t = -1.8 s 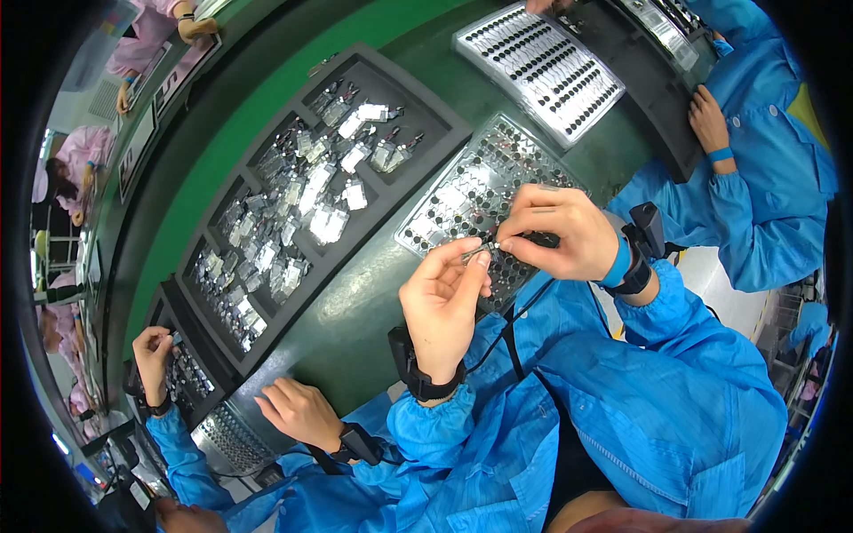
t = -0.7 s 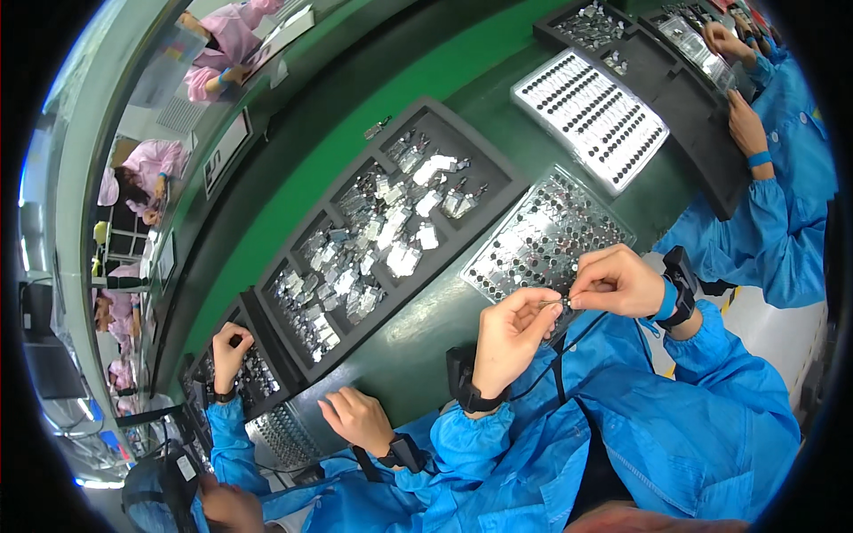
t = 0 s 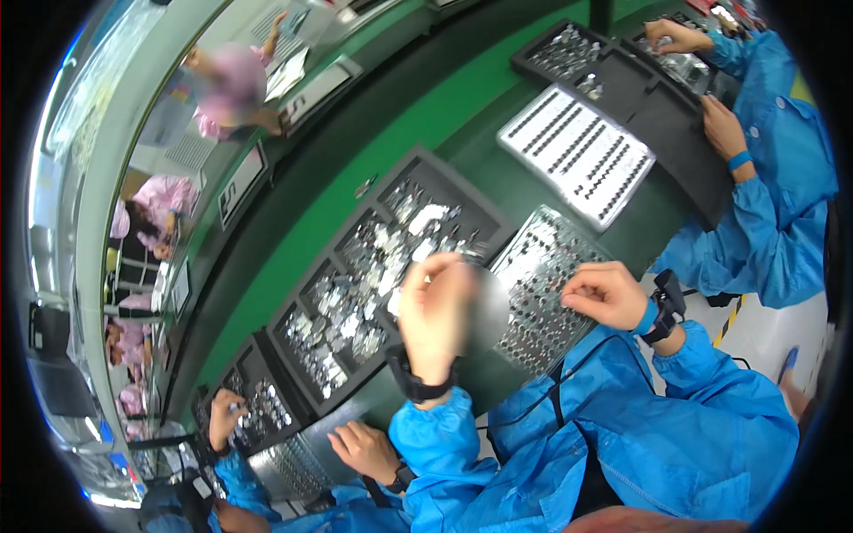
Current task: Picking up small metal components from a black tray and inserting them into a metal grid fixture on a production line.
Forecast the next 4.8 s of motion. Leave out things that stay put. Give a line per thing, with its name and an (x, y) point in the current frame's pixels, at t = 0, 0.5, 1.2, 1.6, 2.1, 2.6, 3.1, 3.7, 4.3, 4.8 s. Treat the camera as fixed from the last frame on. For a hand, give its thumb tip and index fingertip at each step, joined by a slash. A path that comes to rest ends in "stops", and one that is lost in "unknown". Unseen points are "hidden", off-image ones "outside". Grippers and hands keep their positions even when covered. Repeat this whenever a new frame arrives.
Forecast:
small metal-shielded circuit module: (467, 259) (438, 176) (434, 186) stops
small metal-shielded circuit module: (365, 187) (365, 187) (365, 187) (365, 187) (320, 225) (428, 213) (476, 299) (459, 318) (498, 340) (505, 339)
left hand: (461, 268)/(458, 257) (429, 178)/(422, 176) (421, 193)/(416, 195) (337, 223)/(325, 213) (339, 225)/(326, 222) (429, 233)/(415, 212) (485, 298)/(475, 284) (473, 319)/(466, 307) (506, 337)/(501, 327) (502, 338)/(505, 331)
right hand: (567, 300)/(568, 298) (567, 295)/(567, 290) (568, 296)/(569, 294) (575, 292)/(575, 289) (576, 290)/(578, 289) (574, 291)/(571, 281) (568, 321)/(564, 316) (575, 295)/(570, 290) (529, 327)/(522, 319) (526, 333)/(515, 321)

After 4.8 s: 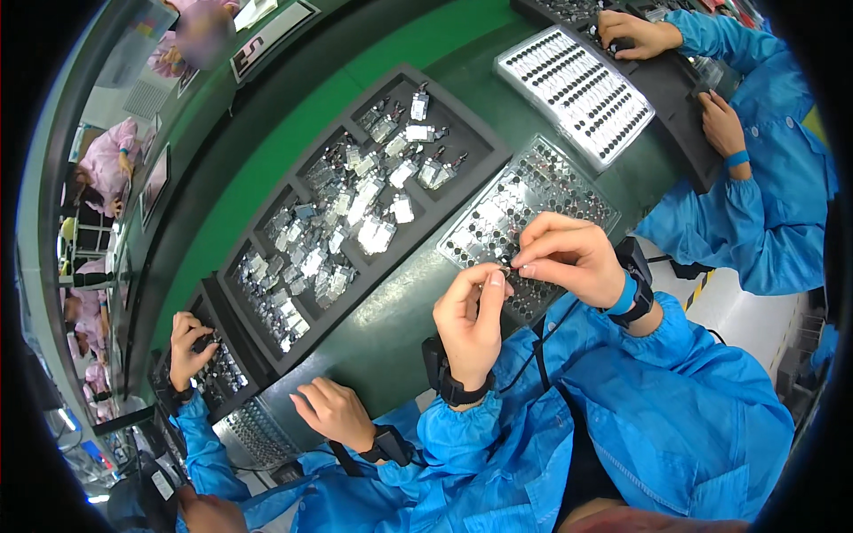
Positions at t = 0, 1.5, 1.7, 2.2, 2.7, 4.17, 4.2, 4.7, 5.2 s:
small metal-shielded circuit module: (504, 277) (502, 296) (517, 280) (523, 278) (528, 281) (549, 307) (549, 306) (505, 272) (360, 166)
left hand: (498, 277)/(501, 268) (514, 283)/(509, 285) (514, 277)/(513, 274) (519, 278)/(520, 264) (519, 282)/(521, 266) (542, 305)/(547, 293) (541, 305)/(546, 293) (494, 280)/(489, 266) (366, 182)/(360, 180)
right hand: (527, 272)/(516, 257) (529, 283)/(529, 274) (544, 274)/(546, 269) (565, 270)/(562, 269) (552, 274)/(550, 271) (560, 297)/(561, 288) (560, 298)/(560, 289) (562, 232)/(559, 222) (579, 221)/(580, 207)

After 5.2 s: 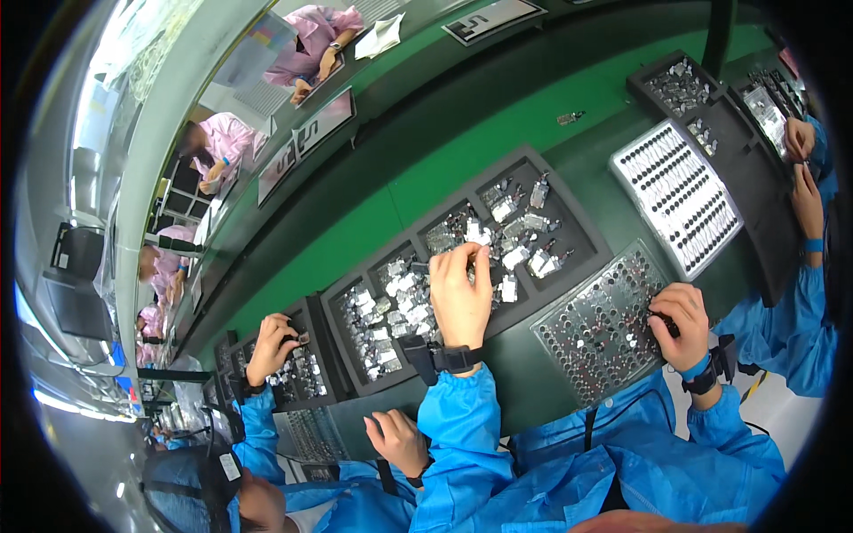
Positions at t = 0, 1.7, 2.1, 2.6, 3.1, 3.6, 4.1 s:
small metal-shielded circuit module: (569, 119) (569, 119) (569, 119) (569, 119) (569, 119) (569, 119) (496, 153)
left hand: (480, 252)/(475, 248) (518, 266)/(491, 252) (526, 281)/(490, 263) (524, 285)/(496, 269) (533, 279)/(504, 262) (515, 230)/(491, 211) (496, 161)/(491, 150)
right hand: (655, 320)/(658, 309) (667, 289)/(667, 285) (667, 295)/(666, 291) (670, 294)/(669, 295) (675, 291)/(676, 293) (631, 356)/(638, 331) (663, 333)/(666, 322)

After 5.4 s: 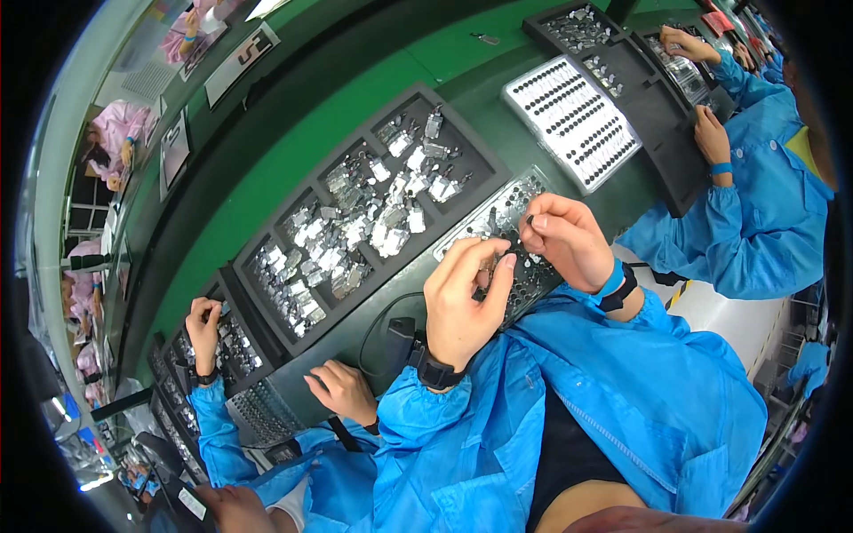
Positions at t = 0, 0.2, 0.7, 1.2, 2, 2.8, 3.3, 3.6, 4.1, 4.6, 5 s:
small metal-shielded circuit module: (504, 256) (514, 258) (508, 250) (511, 261) (493, 267) (503, 277) (505, 278) (508, 287) (493, 243) (450, 165) (436, 151)
left hand: (508, 257)/(506, 242) (515, 260)/(509, 247) (503, 265)/(501, 253) (502, 274)/(502, 260) (492, 276)/(488, 250) (497, 284)/(496, 262) (500, 285)/(500, 263) (503, 292)/(506, 273) (489, 254)/(483, 231) (452, 175)/(444, 173) (403, 134)/(392, 133)
right hand: (537, 218)/(527, 219) (537, 227)/(528, 226) (530, 252)/(520, 232) (532, 260)/(526, 249) (532, 264)/(528, 257) (527, 266)/(524, 264) (529, 270)/(527, 265) (530, 280)/(529, 272) (535, 250)/(524, 238) (538, 237)/(533, 231) (519, 239)/(519, 231)

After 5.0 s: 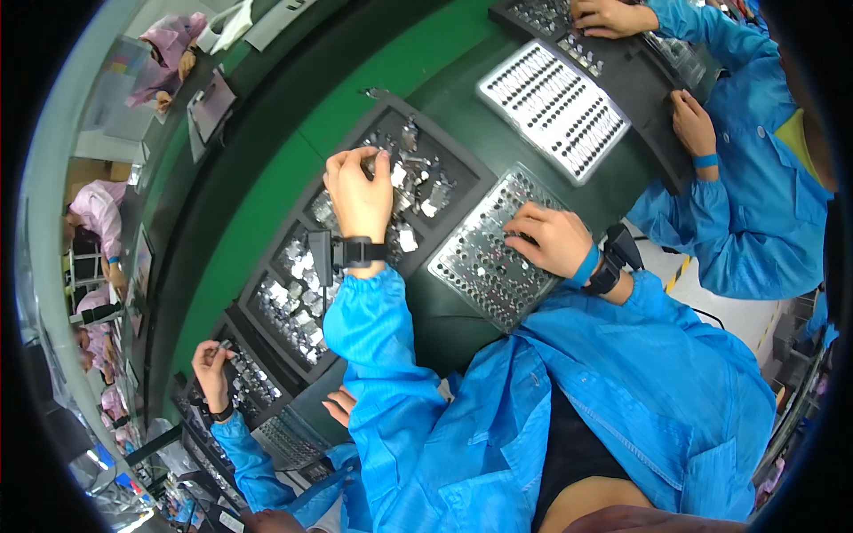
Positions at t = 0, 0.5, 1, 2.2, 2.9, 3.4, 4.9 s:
small metal-shielded circuit module: (377, 93) hidden hidden (369, 71) (478, 260) (486, 274) (511, 278)
left hand: (384, 153)/(373, 152) (378, 102)/(353, 96) (366, 103)/(357, 99) (373, 85)/(370, 66) (491, 266)/(480, 252) (503, 275)/(497, 268) (508, 281)/(513, 270)
right hand: (514, 242)/(513, 233) (519, 235)/(519, 231) (557, 191)/(545, 179) (573, 205)/(557, 192) (525, 260)/(520, 256) (523, 278)/(518, 270) (532, 269)/(528, 262)

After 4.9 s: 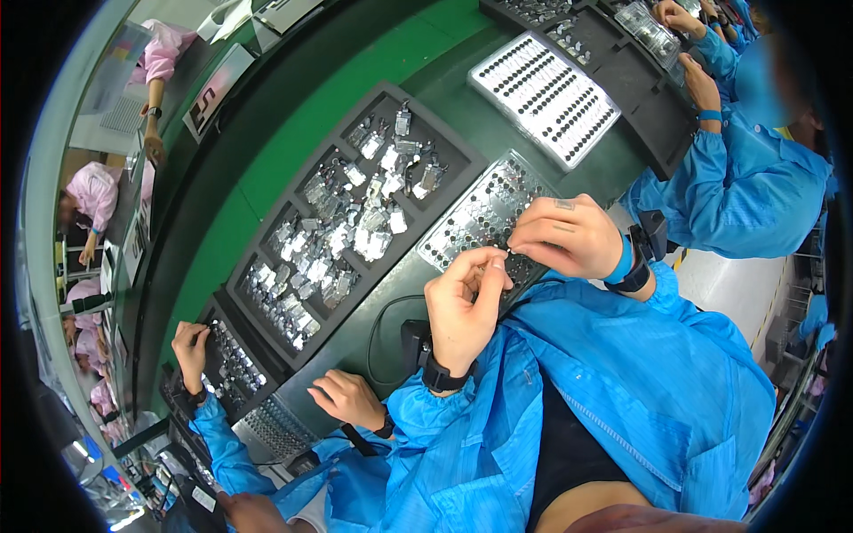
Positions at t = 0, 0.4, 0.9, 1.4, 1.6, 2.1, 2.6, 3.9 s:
small metal-shielded circuit module: (501, 259) (495, 253) (487, 245) (499, 251) (487, 257) stops
left hand: (498, 260)/(503, 250) (509, 256)/(508, 250) (489, 252)/(484, 232) (491, 256)/(495, 238) (481, 262)/(486, 244) stops
right hand: (523, 248)/(519, 240) (524, 254)/(521, 245) (538, 243)/(536, 235) (530, 246)/(527, 240) (521, 249)/(519, 244) (510, 251)/(508, 243) (500, 251)/(503, 246) (502, 250)/(500, 248)

